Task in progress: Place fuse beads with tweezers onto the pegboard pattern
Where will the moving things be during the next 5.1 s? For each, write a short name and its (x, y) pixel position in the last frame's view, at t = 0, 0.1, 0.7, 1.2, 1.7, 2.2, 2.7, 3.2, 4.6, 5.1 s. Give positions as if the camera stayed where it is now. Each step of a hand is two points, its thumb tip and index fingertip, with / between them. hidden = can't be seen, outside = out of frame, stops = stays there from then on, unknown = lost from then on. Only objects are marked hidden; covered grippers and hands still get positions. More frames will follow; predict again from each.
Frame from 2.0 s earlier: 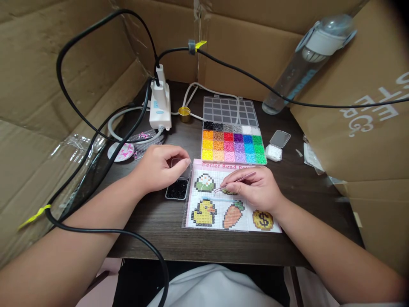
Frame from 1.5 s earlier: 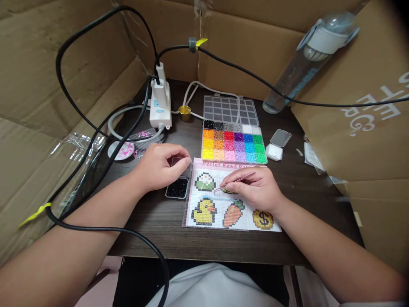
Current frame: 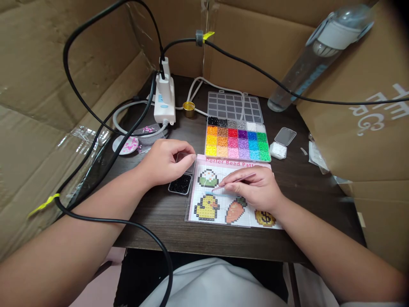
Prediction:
pink metal tweezers: (233, 182) (233, 183) (234, 181) (234, 182) (234, 181) (235, 181) (238, 177) (293, 145) (285, 149) (251, 168)
right hand: (223, 186)/(222, 186) (222, 187)/(221, 186) (223, 187)/(221, 186) (223, 187)/(221, 186) (222, 187)/(220, 186) (224, 186)/(222, 185) (226, 183)/(225, 181) (289, 141)/(282, 144) (274, 145)/(268, 149) (241, 167)/(239, 169)

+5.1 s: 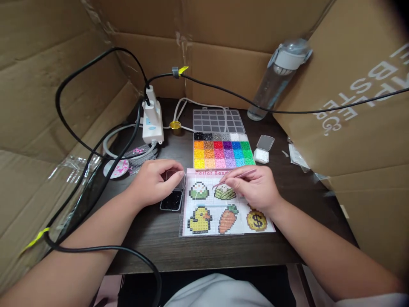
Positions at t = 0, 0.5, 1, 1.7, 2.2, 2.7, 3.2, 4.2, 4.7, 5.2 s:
pink metal tweezers: (235, 178) (224, 190) (223, 190) (262, 155) (257, 156) (256, 156) (259, 156) (224, 191) (259, 157) (256, 157)
right hand: (225, 179)/(224, 181) (213, 197)/(211, 196) (212, 197)/(211, 197) (255, 154)/(251, 157) (250, 154)/(245, 157) (250, 155)/(245, 157) (249, 156)/(243, 159) (214, 198)/(212, 197) (253, 158)/(250, 159) (251, 156)/(247, 158)

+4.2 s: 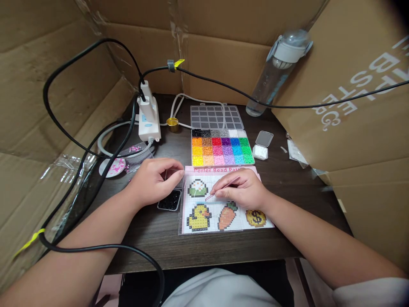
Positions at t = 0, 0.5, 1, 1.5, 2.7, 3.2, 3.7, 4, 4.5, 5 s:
pink metal tweezers: (223, 188) (258, 153) (255, 153) (255, 154) (224, 188) (224, 189) (250, 163) (258, 152) stops
right hand: (213, 195)/(211, 194) (252, 154)/(249, 155) (250, 152)/(246, 155) (251, 152)/(246, 155) (215, 194)/(212, 194) (215, 195)/(213, 195) (239, 165)/(237, 166) (252, 150)/(248, 153) (249, 152)/(245, 154) (247, 152)/(244, 154)

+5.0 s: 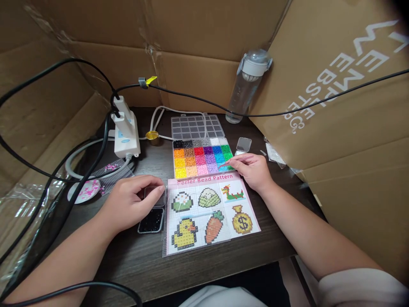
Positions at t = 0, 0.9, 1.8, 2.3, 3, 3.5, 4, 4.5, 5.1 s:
pink metal tweezers: (236, 161) (238, 172) (210, 203) (210, 202) (240, 164) (238, 161) stops
right hand: (229, 161)/(226, 163) (227, 173)/(226, 175) (200, 209)/(199, 209) (200, 211)/(199, 210) (233, 162)/(231, 165) (231, 161)/(228, 164) stops

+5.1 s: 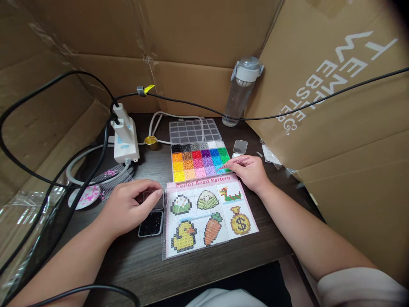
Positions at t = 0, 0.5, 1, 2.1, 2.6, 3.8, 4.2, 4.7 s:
pink metal tweezers: (233, 165) (232, 164) (233, 162) (208, 203) (208, 203) (222, 201) (222, 201) (241, 166)
right hand: (225, 164)/(225, 167) (226, 164)/(224, 166) (227, 162)/(226, 165) (199, 211)/(198, 211) (200, 212)/(198, 210) (221, 205)/(218, 202) (220, 205)/(218, 203) (233, 166)/(232, 167)

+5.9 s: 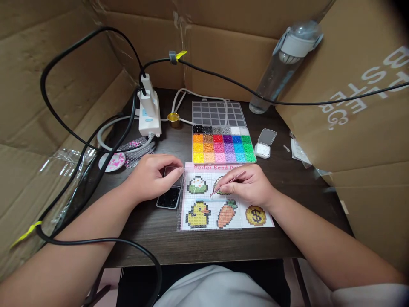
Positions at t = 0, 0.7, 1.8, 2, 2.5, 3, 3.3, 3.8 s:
pink metal tweezers: (228, 184) (227, 186) (254, 151) (254, 151) (258, 150) (234, 183) (229, 187) (230, 187)
right hand: (218, 190)/(217, 190) (217, 192)/(215, 191) (248, 149)/(246, 152) (248, 148)/(246, 152) (252, 147)/(249, 149) (221, 190)/(219, 189) (219, 192)/(217, 192) (218, 194)/(217, 193)

